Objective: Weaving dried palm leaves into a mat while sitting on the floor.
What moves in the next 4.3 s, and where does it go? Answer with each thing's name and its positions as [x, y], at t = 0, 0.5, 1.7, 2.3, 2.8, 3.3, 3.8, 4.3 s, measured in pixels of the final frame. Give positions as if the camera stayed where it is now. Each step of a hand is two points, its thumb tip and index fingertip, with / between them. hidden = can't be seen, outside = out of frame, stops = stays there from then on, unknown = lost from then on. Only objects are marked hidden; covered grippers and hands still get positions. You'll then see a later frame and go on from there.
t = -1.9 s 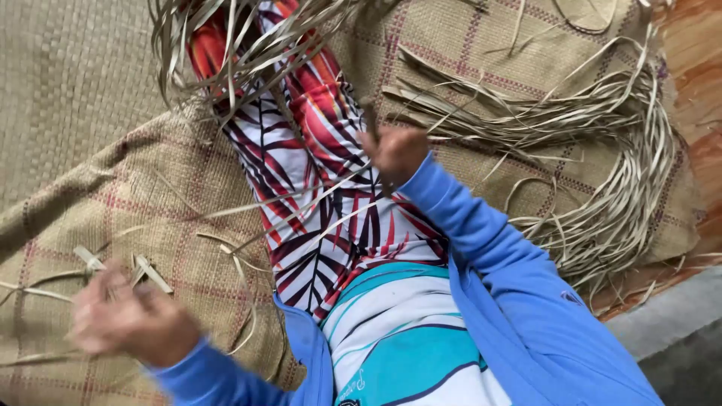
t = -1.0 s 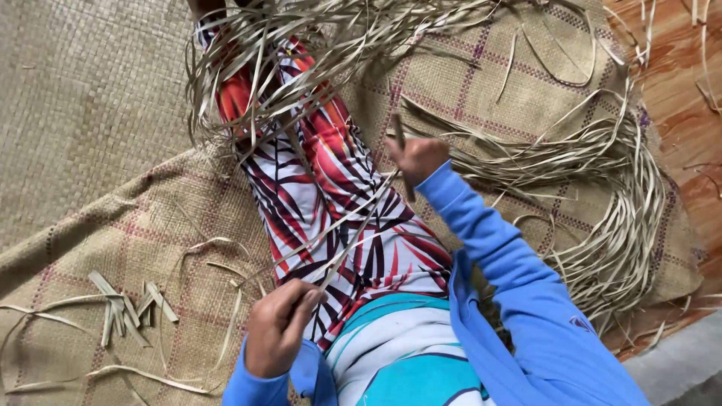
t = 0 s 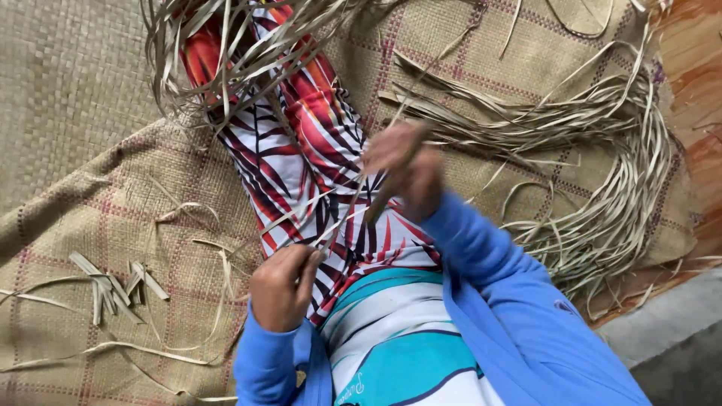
flat bamboo scraping stick: [398, 171] [366, 167] [369, 157] [465, 53] [366, 204] [455, 102] [379, 198] [419, 125]
single dried palm leaf strip: [367, 180] [329, 231] [363, 216] [348, 175] [329, 211] [329, 212] [342, 229] [428, 285]
left hand: [320, 256]/[316, 256] [299, 281]/[308, 282] [366, 222]/[365, 232] [327, 236]/[330, 238] [359, 234]/[361, 227] [306, 276]/[306, 272] [368, 252]/[372, 250] [326, 323]/[332, 323]
right hand: [401, 170]/[367, 175] [347, 150]/[369, 176] [351, 147]/[371, 159] [464, 28]/[454, 58] [340, 195]/[362, 205] [452, 86]/[448, 76] [357, 189]/[374, 201] [405, 112]/[408, 138]

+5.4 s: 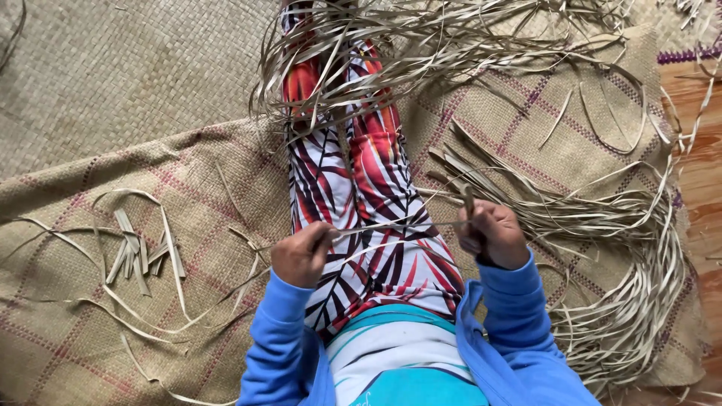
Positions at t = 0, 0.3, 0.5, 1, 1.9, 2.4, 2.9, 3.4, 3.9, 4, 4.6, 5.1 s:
flat bamboo scraping stick: [473, 221] [550, 200] [414, 216] [473, 202] [488, 201] [446, 208] [410, 220] [394, 233] [385, 217] [364, 230] [356, 236] [357, 266]
single dried palm leaf strip: [395, 227] [363, 229] [374, 224] [426, 210] [409, 203] [401, 212] [387, 228] [373, 237] [417, 218] [421, 208] [423, 219] [402, 238]
left hand: [334, 234]/[334, 236] [275, 216]/[284, 221] [352, 236]/[356, 237] [341, 243]/[342, 239] [315, 238]/[310, 237] [330, 237]/[326, 235] [349, 242]/[344, 237] [358, 244]/[351, 241] [363, 244]/[368, 240] [363, 246]/[367, 233] [338, 241]/[345, 242] [296, 221]/[300, 218]
right hand: [477, 209]/[464, 230] [582, 185]/[548, 203] [414, 226]/[415, 226] [479, 193]/[467, 188] [503, 174]/[480, 198] [459, 189]/[443, 203] [416, 228]/[394, 227] [394, 239]/[387, 245] [378, 244]/[377, 228] [365, 241]/[368, 239] [359, 243]/[351, 251] [366, 272]/[363, 288]

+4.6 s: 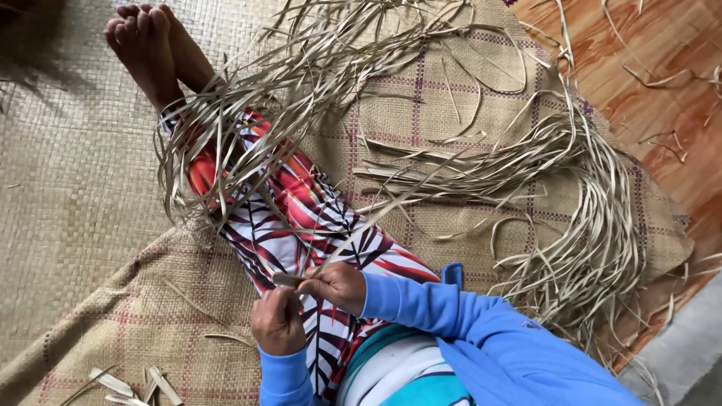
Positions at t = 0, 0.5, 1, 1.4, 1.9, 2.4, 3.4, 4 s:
flat bamboo scraping stick: [300, 283] [304, 313] [322, 304] [301, 279] [276, 282] [287, 297] [308, 256] [304, 267]
single dried palm leaf strip: [355, 235] [349, 260] [356, 261] [324, 261] [313, 252] [319, 261] [328, 245] [322, 255]
left hand: [292, 294]/[298, 292] [254, 293]/[256, 289] [226, 288]/[225, 291] [307, 309]/[307, 295] [262, 292]/[267, 278] [238, 274]/[242, 274] [306, 272]/[300, 260] [284, 275]/[291, 272]
right hand: [303, 289]/[304, 298] [312, 315]/[323, 329] [329, 308]/[337, 325] [302, 279]/[310, 300] [278, 278]/[271, 288] [283, 295]/[295, 314] [311, 250]/[323, 277] [304, 261]/[317, 288]

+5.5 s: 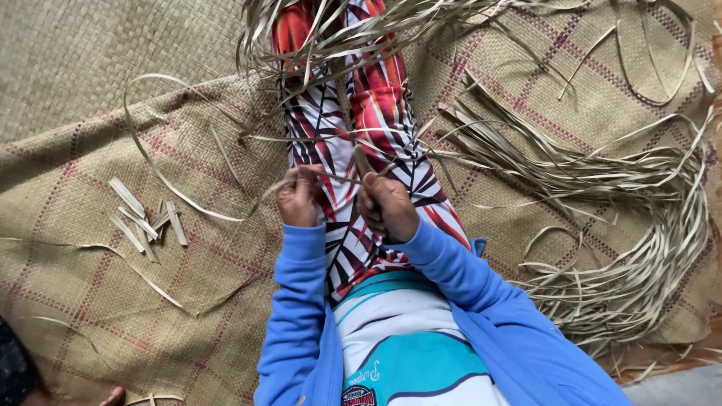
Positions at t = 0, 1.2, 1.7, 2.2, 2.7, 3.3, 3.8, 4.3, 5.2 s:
flat bamboo scraping stick: [367, 178] [368, 174] [385, 162] [360, 174] [374, 207] [372, 177] [476, 157] [426, 183] [671, 140]
single dried palm leaf strip: [342, 179] [341, 177] [350, 175] [336, 176] [305, 131] [314, 123] [373, 154] [385, 188] [422, 136]
left hand: [300, 166]/[316, 172] [306, 171]/[310, 172] [294, 150]/[306, 154] [347, 174]/[350, 174] [259, 142]/[261, 149] [232, 160]/[242, 160] [278, 158]/[283, 153] [377, 172]/[375, 171] [298, 171]/[295, 167]
right hand: [373, 172]/[371, 206] [374, 165]/[374, 202] [393, 157]/[387, 190] [362, 168]/[363, 198] [375, 205]/[372, 230] [357, 193]/[352, 185] [474, 142]/[465, 141] [408, 204]/[411, 152] [666, 124]/[666, 131]

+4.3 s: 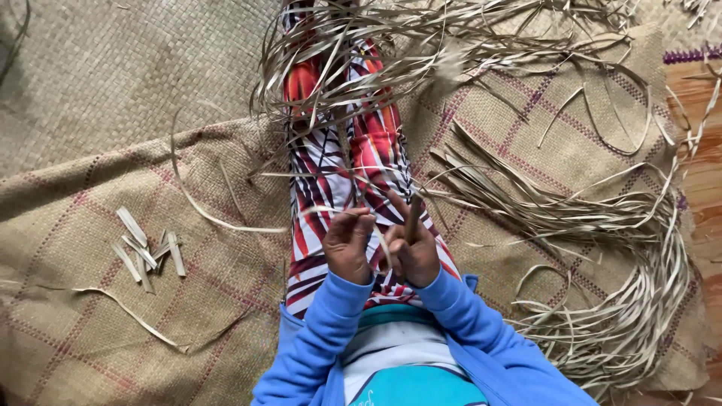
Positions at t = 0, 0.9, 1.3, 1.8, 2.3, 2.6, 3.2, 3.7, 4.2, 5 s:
flat bamboo scraping stick: [412, 226] [616, 189] [419, 222] [499, 175] [506, 185] [521, 192] [392, 208] [358, 195] [412, 132] [348, 175]
single dried palm leaf strip: [375, 230] [406, 185] [369, 215] [365, 193] [364, 172] [349, 138] [375, 211] [360, 216] [365, 240] [331, 196]
left hand: [367, 215]/[366, 214] [295, 216]/[292, 212] [344, 212]/[347, 206] [253, 211]/[257, 209] [271, 198]/[252, 184] [292, 199]/[293, 199] [378, 221]/[376, 222] [364, 229]/[358, 234] [325, 337]/[299, 347] [352, 224]/[349, 228]
right hand: [396, 244]/[397, 198] [609, 175]/[611, 182] [397, 221]/[395, 217] [484, 172]/[487, 175] [498, 184]/[498, 183] [512, 182]/[504, 177] [375, 207]/[382, 209] [347, 193]/[360, 196] [398, 127]/[409, 142] [329, 180]/[351, 188]

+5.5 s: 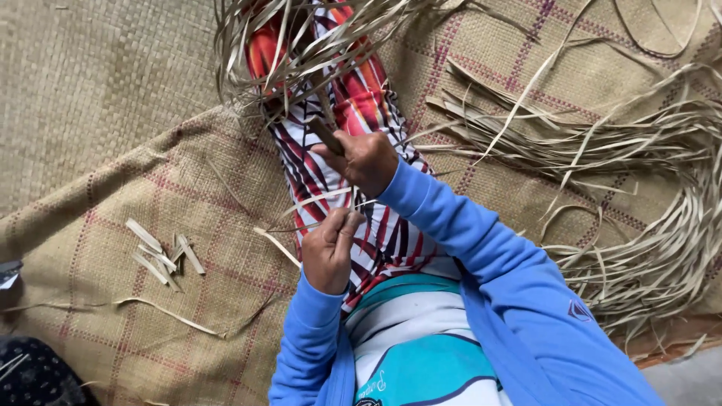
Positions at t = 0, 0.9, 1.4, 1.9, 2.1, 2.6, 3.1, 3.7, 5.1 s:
flat bamboo scraping stick: [335, 147] [385, 80] [326, 167] [370, 110] [403, 70] [354, 205] [351, 138] [398, 87] [366, 178]
single dried palm leaf strip: [353, 198] [355, 210] [348, 206] [372, 204] [363, 211] [345, 229] [354, 231] [323, 168] [351, 193]
left hand: [355, 214]/[362, 222] [197, 278]/[164, 252] [345, 214]/[344, 212] [358, 258]/[366, 261] [310, 315]/[319, 312] [352, 243]/[352, 245] [333, 298]/[341, 299] [219, 251]/[218, 242] [348, 197]/[344, 197]
right hand: [316, 150]/[343, 156] [369, 90]/[383, 88] [310, 181]/[339, 181] [350, 119]/[370, 127] [393, 77]/[403, 89] [341, 209]/[355, 214] [340, 145]/[349, 138] [378, 91]/[398, 109] [349, 165]/[361, 169]

